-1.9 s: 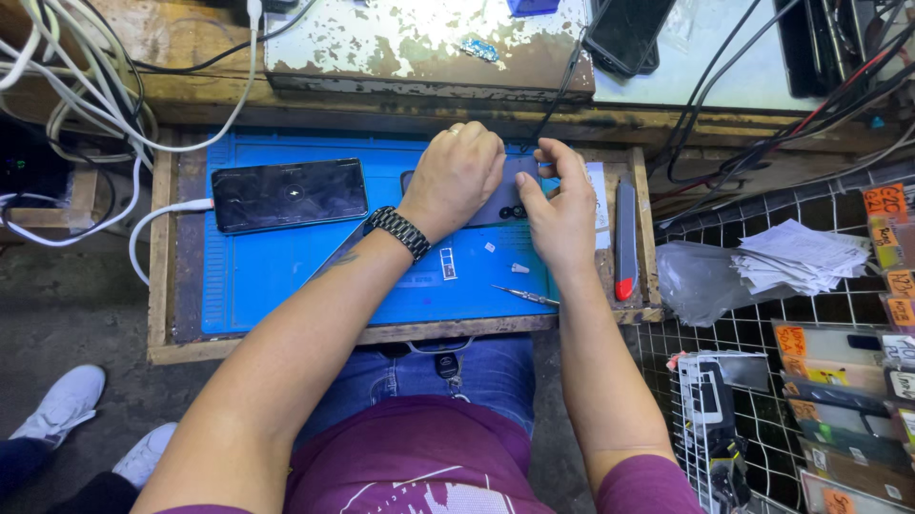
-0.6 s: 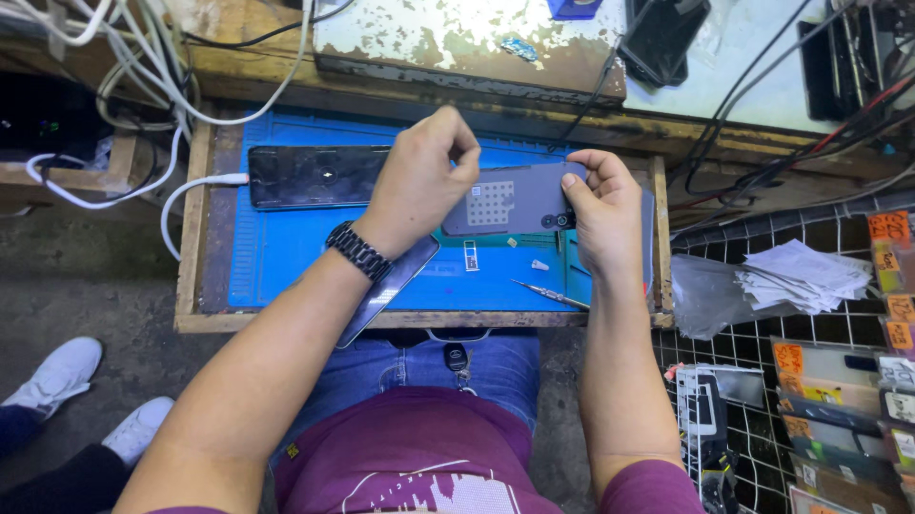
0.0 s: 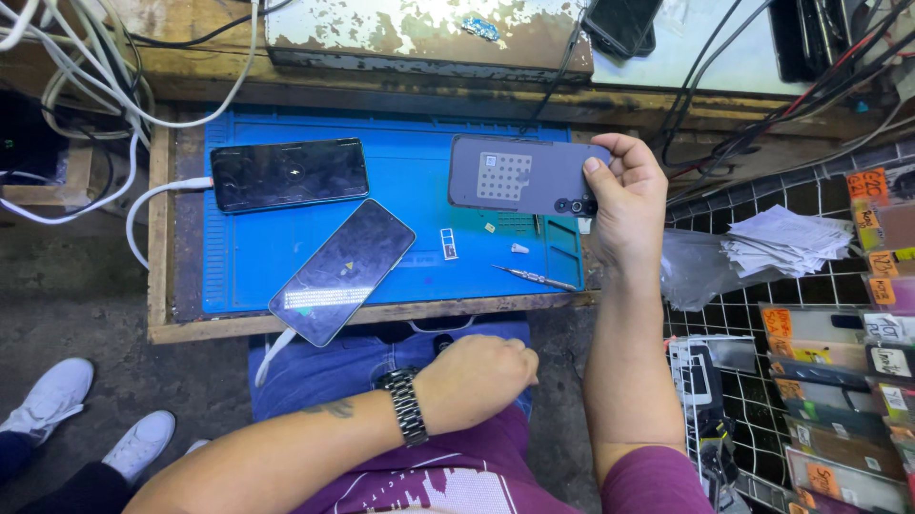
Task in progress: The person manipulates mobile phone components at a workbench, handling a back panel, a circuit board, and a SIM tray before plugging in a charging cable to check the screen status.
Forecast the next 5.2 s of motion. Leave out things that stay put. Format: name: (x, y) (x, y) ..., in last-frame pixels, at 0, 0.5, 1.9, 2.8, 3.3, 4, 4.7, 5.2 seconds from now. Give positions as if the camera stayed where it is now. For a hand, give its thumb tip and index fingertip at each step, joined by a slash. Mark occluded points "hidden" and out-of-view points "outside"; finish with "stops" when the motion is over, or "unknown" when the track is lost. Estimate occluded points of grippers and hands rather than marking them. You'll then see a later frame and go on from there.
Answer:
gray phone back panel: (529, 176) (510, 199) (494, 223) (488, 215) (497, 219) (501, 211) (481, 200) (495, 207)
left hand: (528, 386)/(517, 376) (538, 349)/(535, 340) (479, 262)/(488, 192) (471, 260)/(477, 188) (462, 254)/(487, 197) (460, 243)/(487, 187) (463, 250)/(469, 170) (473, 256)/(483, 181)
right hand: (588, 158)/(596, 139) (569, 182)/(576, 157) (518, 239)/(506, 230) (514, 232)/(514, 242) (520, 232)/(514, 234) (521, 225)/(513, 227) stops

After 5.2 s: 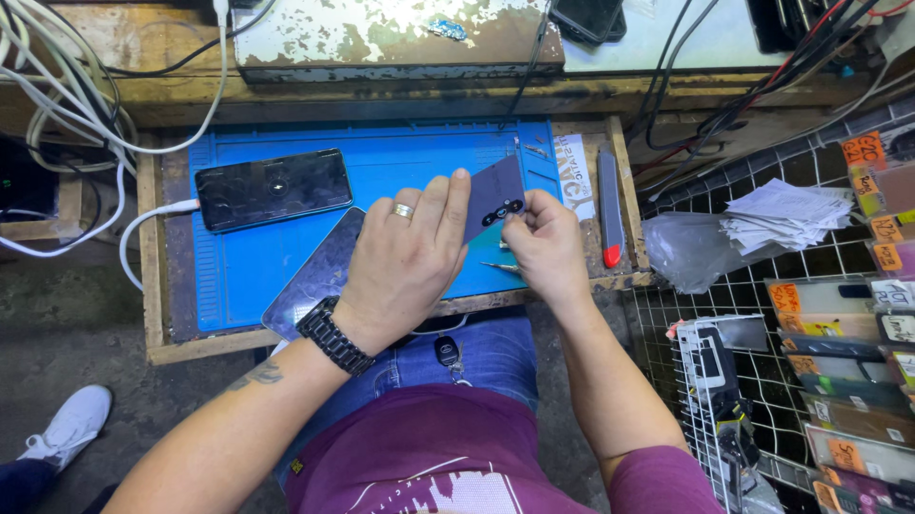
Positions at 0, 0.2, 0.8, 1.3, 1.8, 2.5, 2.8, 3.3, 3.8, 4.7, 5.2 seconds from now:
left hand: (459, 246)/(459, 170) (455, 242)/(459, 172) (444, 235)/(456, 171) (447, 238)/(453, 165) (444, 236)/(456, 171) (439, 234)/(455, 168) (442, 237)/(457, 172) (440, 233)/(456, 168) (456, 255)/(460, 171) (437, 234)/(457, 170) (444, 239)/(456, 171)
right hand: (505, 216)/(501, 213) (505, 222)/(501, 216) (503, 219)/(497, 207) (500, 225)/(496, 214) (508, 223)/(496, 205) (502, 228)/(501, 223) (510, 221)/(498, 206) (515, 222)/(504, 209) (511, 221)/(509, 217) (520, 221)/(519, 223) (526, 224)/(523, 221)

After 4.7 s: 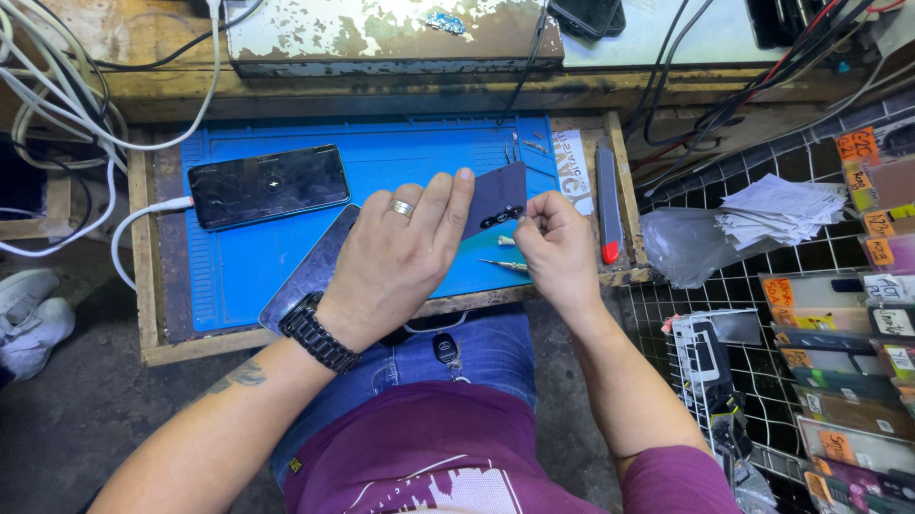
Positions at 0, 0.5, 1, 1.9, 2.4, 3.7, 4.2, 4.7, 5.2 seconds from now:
gray phone back panel: (479, 203) (475, 202) (476, 202) (452, 178) (462, 166) (440, 177) stops
left hand: (438, 233)/(459, 168) (444, 237)/(457, 169) (447, 241)/(458, 169) (449, 225)/(437, 136) (457, 210)/(456, 136) (369, 303)/(332, 242) (411, 273)/(402, 248) (435, 251)/(428, 237) (441, 247)/(443, 236)
right hand: (521, 219)/(520, 221) (526, 222)/(524, 219) (535, 221)/(531, 218) (665, 213)/(661, 226) (673, 240)/(672, 241) (532, 224)/(533, 212) (474, 230)/(477, 224) (476, 232)/(482, 226) (475, 238)/(467, 228)

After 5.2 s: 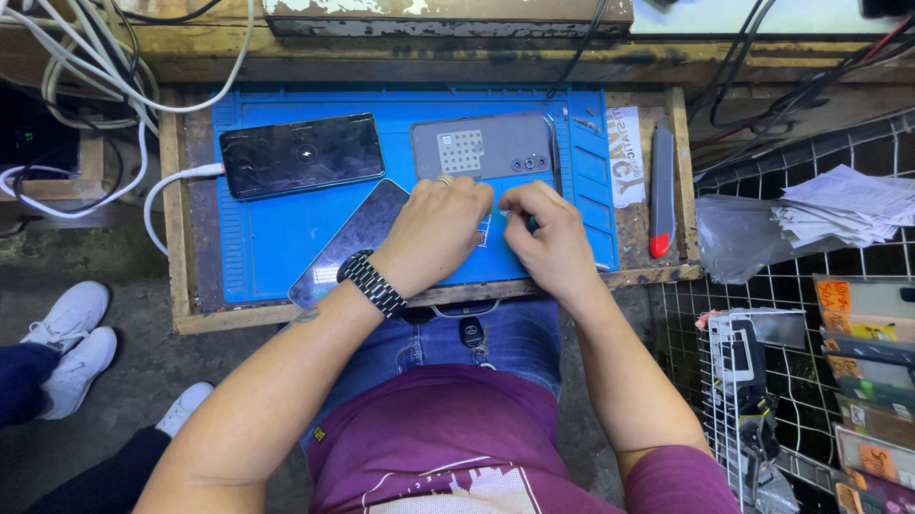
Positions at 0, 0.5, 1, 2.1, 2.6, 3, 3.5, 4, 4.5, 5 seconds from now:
SIM tray: (483, 230) (487, 233) (487, 227) (497, 224) (463, 182) (461, 186) (474, 200) (476, 204) (475, 202) (483, 206)
small SIM card: (503, 211) (538, 210) (508, 220) (498, 212) (456, 178) (452, 181) (465, 195) (468, 200) (468, 203) (472, 209)
left hand: (475, 224)/(478, 212) (480, 230)/(479, 231) (489, 225)/(482, 211) (495, 211)/(497, 216) (447, 170)/(448, 170) (444, 176)/(445, 175) (460, 193)/(463, 191) (462, 198)/(465, 196) (460, 202)/(458, 204) (428, 241)/(405, 214)
right hand: (512, 217)/(505, 206) (545, 212)/(540, 203) (515, 224)/(514, 215) (502, 213)/(502, 200) (481, 240)/(484, 223) (477, 246)/(480, 239) (497, 212)/(494, 201) (489, 208)/(488, 195) (492, 201)/(497, 197) (503, 199)/(504, 193)

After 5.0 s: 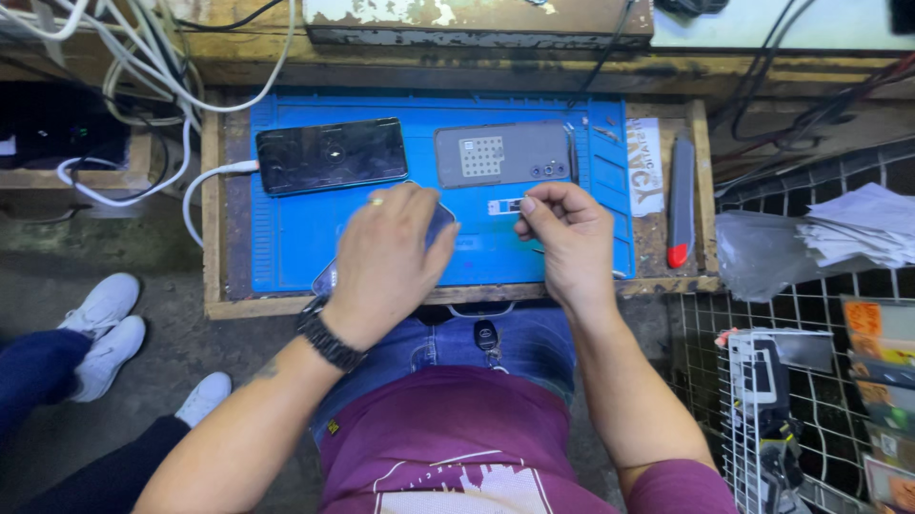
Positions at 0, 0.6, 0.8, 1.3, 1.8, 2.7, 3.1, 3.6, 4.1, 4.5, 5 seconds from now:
green-edged smartphone: (386, 250) (402, 248) (436, 255) (439, 248) (425, 246) (413, 253) (407, 241) (412, 221) (418, 214) (424, 219) (427, 229)
SIM tray: (506, 206) (512, 219) (518, 214) (497, 225) (487, 219) hidden hidden hidden hidden hidden hidden
small SIM card: (496, 207) (504, 223) (510, 220) (492, 231) hidden hidden hidden hidden hidden hidden hidden
white charging cable: (307, 310) (291, 296) (286, 291) (289, 281) (287, 280) (281, 286) (327, 313) (381, 344) (384, 342) stops
left hand: (453, 235)/(432, 209) (402, 292)/(392, 227) (406, 290)/(412, 268) (413, 295)/(416, 282) (408, 290)/(409, 272) (404, 285)/(405, 272) (422, 287)/(389, 240) (444, 247)/(395, 216) (451, 253)/(398, 221) (449, 254)/(397, 223) (408, 237)/(407, 223)
right hand: (526, 199)/(528, 193) (531, 206)/(528, 200) (537, 201)/(534, 193) (511, 212)/(506, 207) (491, 207)/(486, 205) (488, 250)/(481, 234) (522, 188)/(540, 180) (470, 223)/(463, 208) (466, 221)/(466, 215) (473, 221)/(463, 213) (468, 222)/(466, 205)

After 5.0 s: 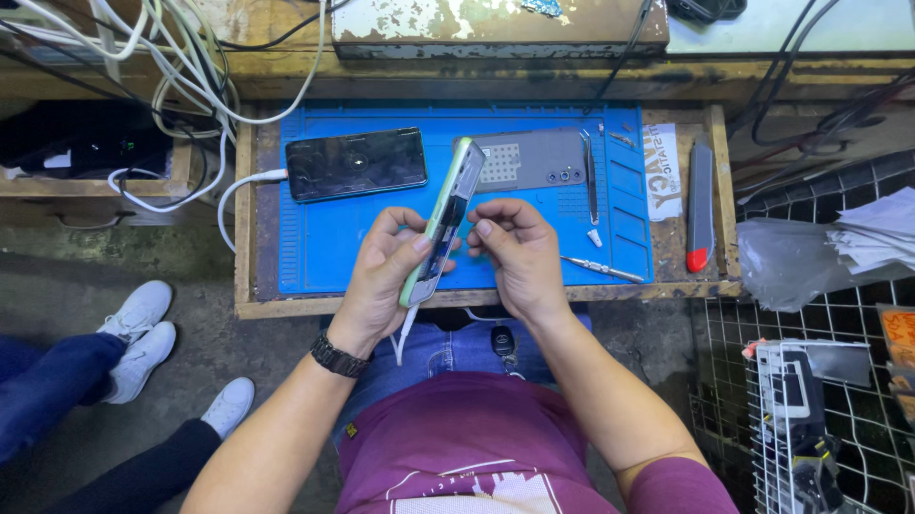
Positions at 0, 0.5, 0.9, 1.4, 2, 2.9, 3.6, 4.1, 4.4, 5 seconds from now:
white charging cable: (405, 334) (406, 335) (433, 323) (432, 319) (431, 320) (428, 320) (423, 325) stops
left hand: (425, 238)/(423, 225) (457, 251)/(411, 213) (432, 246)/(411, 199) (433, 257)/(425, 199) (431, 257)/(422, 200) stops
right hand: (483, 225)/(480, 208) (471, 246)/(463, 212) (490, 225)/(484, 207) stops

